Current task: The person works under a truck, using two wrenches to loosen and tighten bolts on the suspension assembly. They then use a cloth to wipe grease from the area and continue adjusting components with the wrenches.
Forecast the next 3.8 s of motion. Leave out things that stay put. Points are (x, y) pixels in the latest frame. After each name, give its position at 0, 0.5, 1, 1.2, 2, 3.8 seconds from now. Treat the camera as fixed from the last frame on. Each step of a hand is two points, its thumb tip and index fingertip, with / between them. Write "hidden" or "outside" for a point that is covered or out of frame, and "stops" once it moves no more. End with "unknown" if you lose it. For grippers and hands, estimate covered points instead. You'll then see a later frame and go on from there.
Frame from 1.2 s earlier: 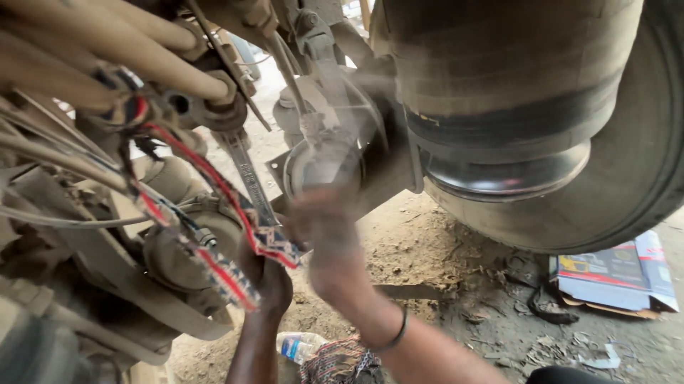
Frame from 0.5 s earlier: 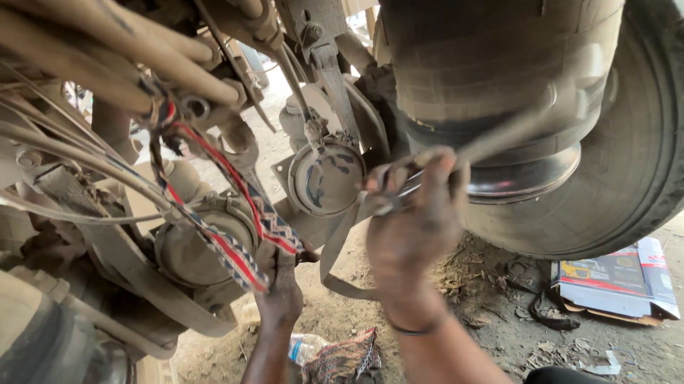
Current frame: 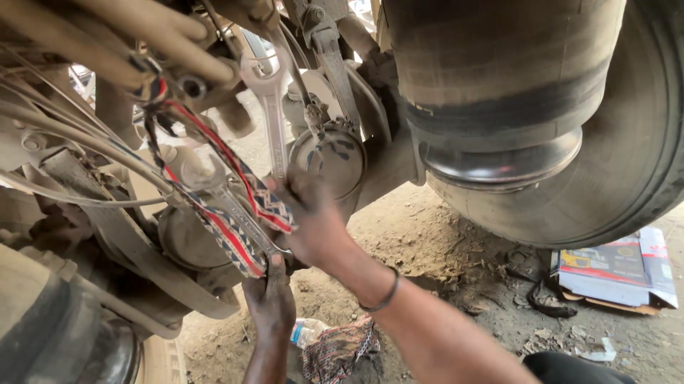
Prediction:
large silver open-end wrench: (237, 211) (242, 244) (241, 244) (252, 249) (262, 258) (262, 269)
silver open-end wrench: (275, 130) (316, 103) (434, 80) (274, 121) (291, 110) (468, 61)
left hand: (276, 255)/(283, 251) (270, 277)/(281, 277) (273, 281)/(284, 280) (276, 282)/(288, 280) (280, 286)/(292, 284) (281, 291)/(295, 289)
right hand: (345, 151)/(335, 159) (328, 163)/(317, 160) (373, 128)/(353, 142) (355, 143)/(338, 134) (389, 116)/(366, 118) (398, 94)/(391, 90)

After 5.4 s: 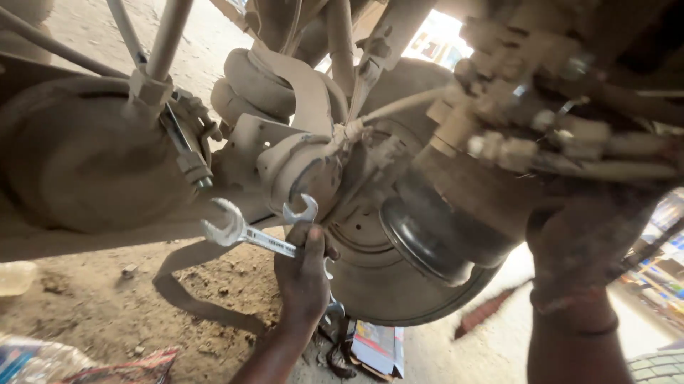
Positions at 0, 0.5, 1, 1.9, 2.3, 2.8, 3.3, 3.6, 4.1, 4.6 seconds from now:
large silver open-end wrench: (267, 241) (268, 244) (284, 250) (315, 292) (294, 305) (303, 294) (289, 291) (232, 286) (312, 124) (350, 99)
silver open-end wrench: (306, 226) (301, 227) (315, 232) (355, 273) (349, 272) (337, 287) (330, 296) (336, 291) (321, 316) (315, 325)
dusty air hose with hex fitting: hidden hidden hidden outside (523, 122) stops
left hand: (318, 227)/(327, 244) (315, 232)/(326, 237) (328, 242)/(335, 256) (365, 286)/(364, 307) (354, 287)/(365, 305) (346, 295)/(344, 294) (314, 304)/(312, 328) (252, 287)/(245, 300) (321, 184)/(268, 227) (338, 141)/(308, 137)
right hand: (567, 188)/(618, 175) (680, 150)/(619, 131) outside/(665, 145) (578, 252)/(579, 237) (457, 263)/(447, 234) (308, 338)/(301, 327) (328, 325)/(324, 336) (332, 315)/(327, 331) (328, 337)/(331, 344) (323, 342)/(332, 348)

